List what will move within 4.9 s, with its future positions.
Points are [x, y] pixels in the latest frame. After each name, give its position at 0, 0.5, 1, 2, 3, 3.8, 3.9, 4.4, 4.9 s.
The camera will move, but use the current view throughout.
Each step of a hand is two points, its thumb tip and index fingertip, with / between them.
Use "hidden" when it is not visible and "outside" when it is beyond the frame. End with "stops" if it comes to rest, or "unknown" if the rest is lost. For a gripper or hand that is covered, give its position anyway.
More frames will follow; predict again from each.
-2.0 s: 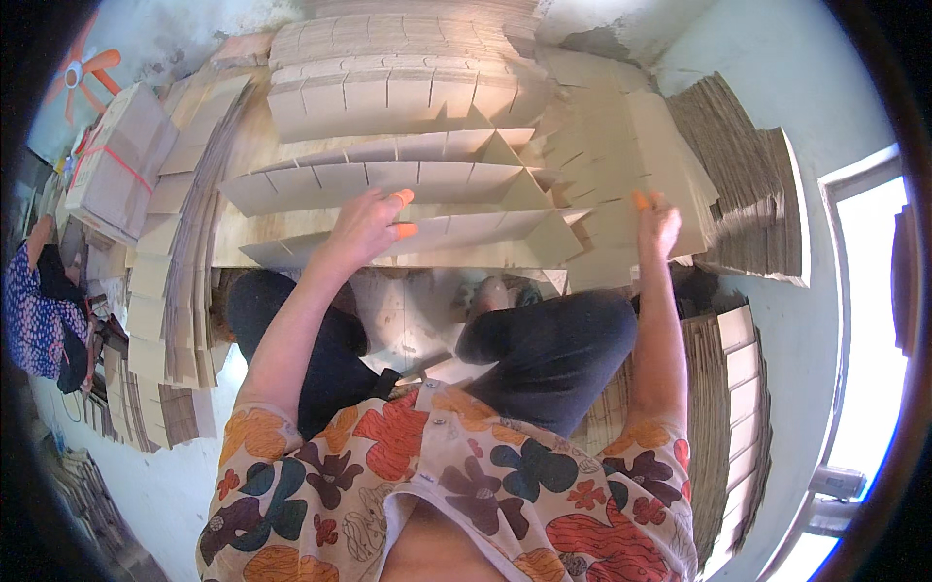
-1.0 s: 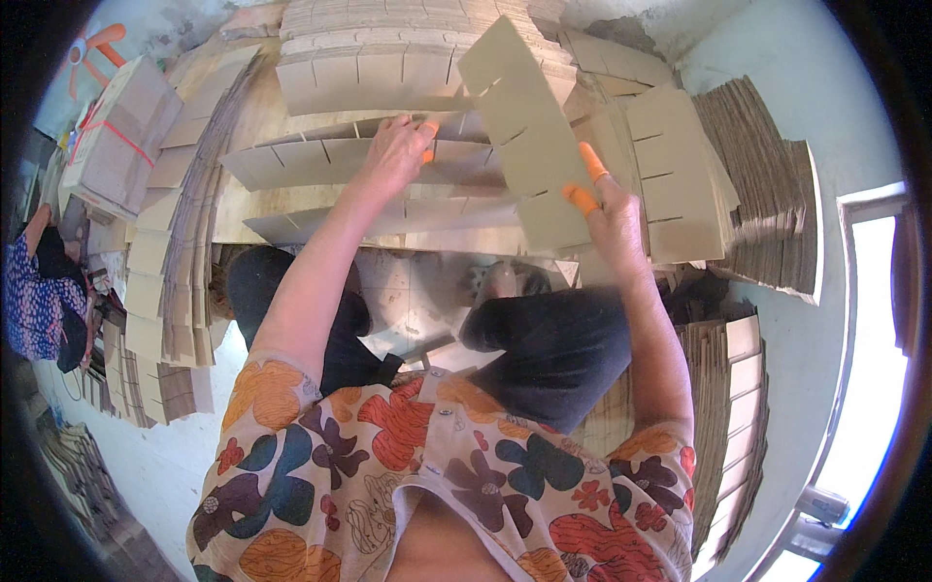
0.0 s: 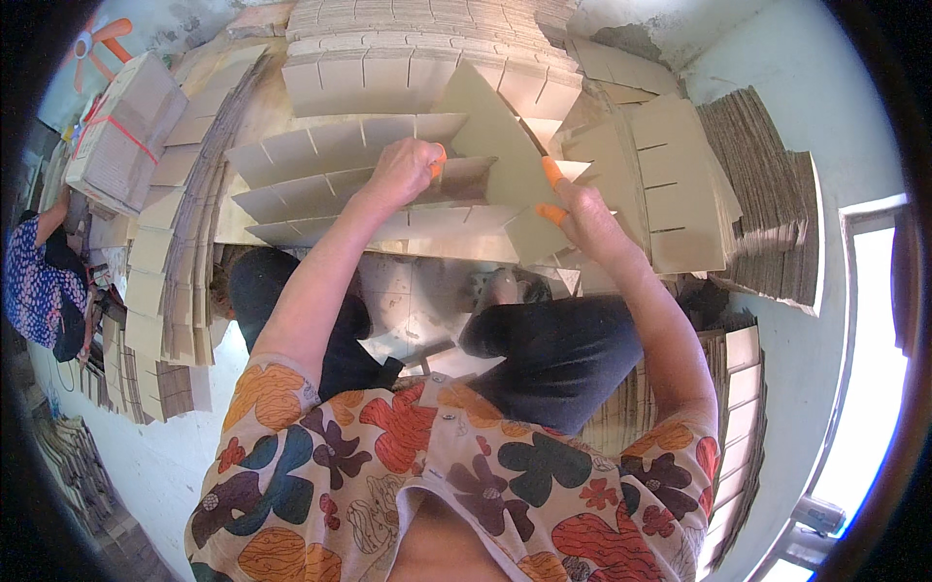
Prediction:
cardboard divider grid: [400, 182] [425, 187] [439, 186] [399, 191] [436, 193] [393, 192] [389, 192] [380, 193] [370, 193]
short slotted cardboard strip: [502, 160] [502, 187] stops
short slotted cardboard strip: [676, 185] [676, 185] [675, 183] [457, 180] [452, 198] stops
short slotted cardboard strip: hidden hidden hidden [671, 186] [675, 192] [589, 152] [548, 166] [482, 131] [406, 172]
short slotted cardboard strip: hidden hidden hidden hidden hidden [514, 107] [479, 139] [550, 274] [550, 274]
left hand: [428, 165]/[434, 164] [444, 173]/[441, 150] [416, 217]/[413, 187] [440, 226]/[442, 224] [433, 230]/[433, 201] [386, 229]/[382, 206] [390, 230]/[387, 208] [386, 227]/[386, 216] [389, 221]/[384, 224]
right hand: [548, 211]/[545, 173] [572, 220]/[576, 185] [631, 219]/[647, 212] [493, 191]/[483, 149] [621, 241]/[640, 227] [644, 169]/[650, 195] [605, 175]/[602, 184] [543, 173]/[567, 114] [448, 194]/[443, 151]

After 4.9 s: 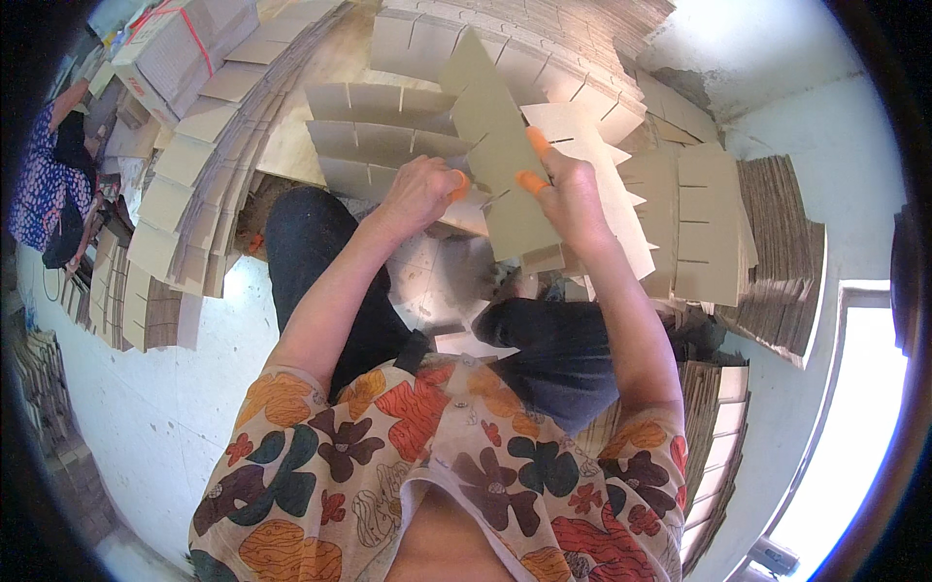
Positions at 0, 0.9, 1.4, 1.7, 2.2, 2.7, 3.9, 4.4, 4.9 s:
cardboard divider grid: [444, 157] [476, 165] [481, 166] [440, 150] [463, 153] [481, 150] [487, 157] [499, 167] [508, 162]
short slotted cardboard strip: [597, 182] [587, 177] [650, 146] [488, 115] [444, 125] [423, 135] [416, 146] stops
left hand: [456, 189]/[450, 191] [459, 194]/[462, 174] [408, 185]/[409, 157] [398, 181]/[398, 173] [402, 181]/[399, 176] [396, 175]/[399, 173] [393, 175]/[397, 169] [387, 174]/[395, 167] [401, 175]/[405, 150]
right hand: [526, 177]/[532, 137] [576, 169]/[605, 147] [675, 175]/[683, 166] [524, 127]/[536, 95] [465, 126]/[465, 94] [451, 145]/[449, 139] [435, 154]/[437, 143] [434, 197]/[435, 180] [693, 218]/[719, 206]

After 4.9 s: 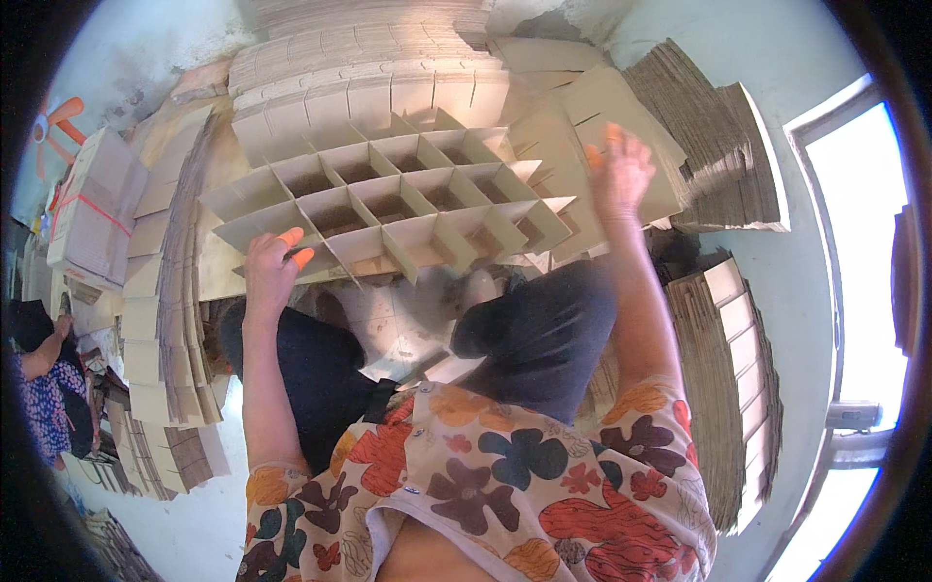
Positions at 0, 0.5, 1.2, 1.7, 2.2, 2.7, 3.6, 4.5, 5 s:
cardboard divider grid: [390, 196] [388, 199] [376, 198] [382, 191] [375, 194] [364, 209] [221, 144] [169, 168] [169, 168]
short slotted cardboard strip: [619, 143] [623, 145] [289, 178] [273, 208] [278, 235] hidden hidden hidden hidden
short slotted cardboard strip: hidden hidden [612, 146] [612, 146] [612, 146] [612, 146] [612, 146] [594, 66] [540, 79]
left hand: [306, 255]/[299, 233] [305, 254]/[296, 234] [264, 270]/[258, 259] [265, 265]/[261, 254] [266, 261]/[260, 251] [284, 236]/[274, 177] [172, 277]/[158, 258] [226, 203]/[210, 200] [442, 99]/[443, 85]
right hand: [592, 152]/[612, 126] [659, 169]/[679, 168] [320, 208]/[313, 157] [283, 229]/[268, 192] [277, 262]/[287, 242] [428, 162]/[442, 140] [565, 162]/[589, 131] [608, 114]/[626, 101] [559, 104]/[568, 93]

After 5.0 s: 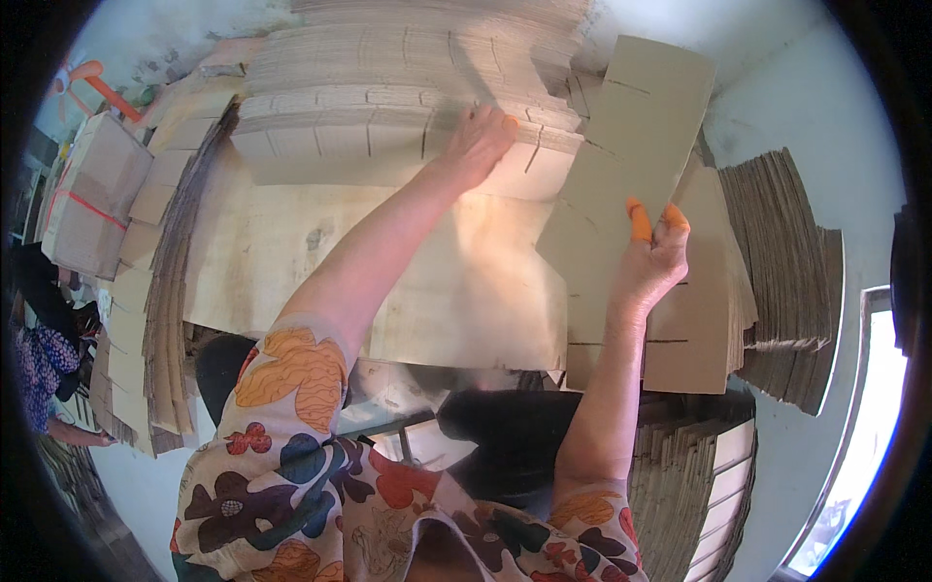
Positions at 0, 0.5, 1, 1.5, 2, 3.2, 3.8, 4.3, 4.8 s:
short slotted cardboard strip: [629, 167] [627, 164] [617, 168] [594, 163] [570, 170] [580, 155] [580, 181] stops
long slotted cardboard strip: [400, 143] [398, 158] [395, 165] [386, 209] [385, 224] [444, 287] stops
long slotted cardboard strip: hidden hidden hidden [397, 150] [397, 150] [389, 169] [413, 194] [435, 234] [435, 234]
left hand: [500, 149]/[504, 131] [499, 149]/[495, 144] [491, 158]/[494, 157] [497, 200]/[504, 204] [511, 214]/[513, 212] [493, 151]/[497, 150] [520, 199]/[526, 183] [491, 133]/[497, 124] [489, 136]/[493, 133]
right hand: [643, 214]/[658, 201] [637, 210]/[658, 194] [626, 210]/[655, 196] [607, 207]/[637, 188] [569, 247]/[605, 187] [561, 252]/[619, 191] [569, 265]/[598, 209] [563, 276]/[586, 229] [569, 281]/[592, 223]

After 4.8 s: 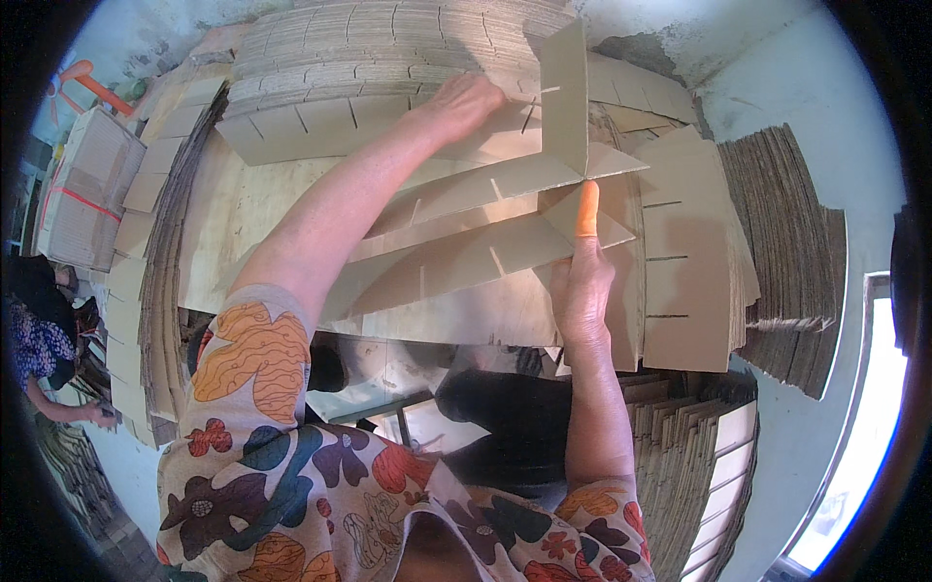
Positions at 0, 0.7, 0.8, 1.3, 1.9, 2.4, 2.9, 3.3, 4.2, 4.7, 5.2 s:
short slotted cardboard strip: [565, 153] [562, 167] [562, 166] [531, 236] [503, 261] [505, 276] [507, 265] [512, 268] [537, 282] [520, 324] [520, 324]
long slotted cardboard strip: [425, 269] [425, 269] [425, 269] [392, 324] [385, 321] stops
long slotted cardboard strip: [419, 201] [419, 201] [419, 201] [395, 252] [384, 253] stops
long slotted cardboard strip: [371, 124] [375, 126] [374, 127] [362, 173] [342, 210] [344, 211] [345, 213] [347, 210] [375, 193] [379, 192] [353, 224]
left hand: [479, 110]/[482, 107] [498, 101]/[504, 99] [495, 100]/[500, 98] [484, 151]/[485, 149] [453, 161]/[449, 158] [447, 165]/[451, 163] [440, 172]/[442, 170] [441, 172]/[443, 170] [403, 199]/[406, 176] [299, 199]/[306, 166] [267, 250]/[261, 212]
right hand: [562, 256]/[585, 195] [557, 262]/[583, 197] [561, 265]/[585, 199] [556, 309]/[569, 239] [543, 302]/[545, 236] [544, 308]/[544, 240] [537, 308]/[538, 250] [532, 311]/[530, 268] [552, 302]/[545, 268] [630, 292]/[659, 271] [631, 282]/[657, 272]

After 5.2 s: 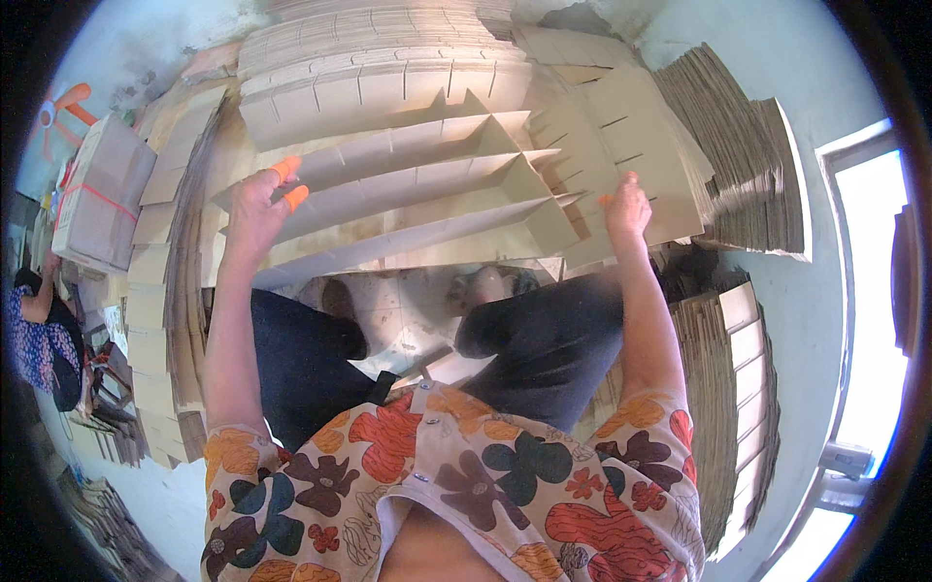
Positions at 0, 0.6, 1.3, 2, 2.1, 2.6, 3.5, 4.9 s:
long slotted cardboard strip: [408, 240] [361, 252] [364, 252] [374, 248] [373, 246] [390, 243] [372, 247] [368, 246]
long slotted cardboard strip: [379, 151] [355, 159] stops
short slotted cardboard strip: [644, 157] [509, 135] [472, 168] [479, 185] stops
short slotted cardboard strip: hidden [642, 156] [642, 156] [642, 159] [643, 158] [612, 163] [521, 140] [411, 187]
left hand: [300, 193]/[294, 163] [430, 237]/[428, 214] [456, 227]/[455, 221] [438, 224]/[433, 210] [435, 226]/[430, 213] [575, 240]/[554, 211] [420, 240]/[418, 217] [414, 227]/[418, 222]
right hand: [606, 196]/[625, 183] [546, 164]/[556, 108] [503, 189]/[491, 152] [600, 197]/[616, 193] [599, 202]/[615, 193] [628, 190]/[645, 173] [566, 174]/[580, 120] [455, 206]/[447, 175]

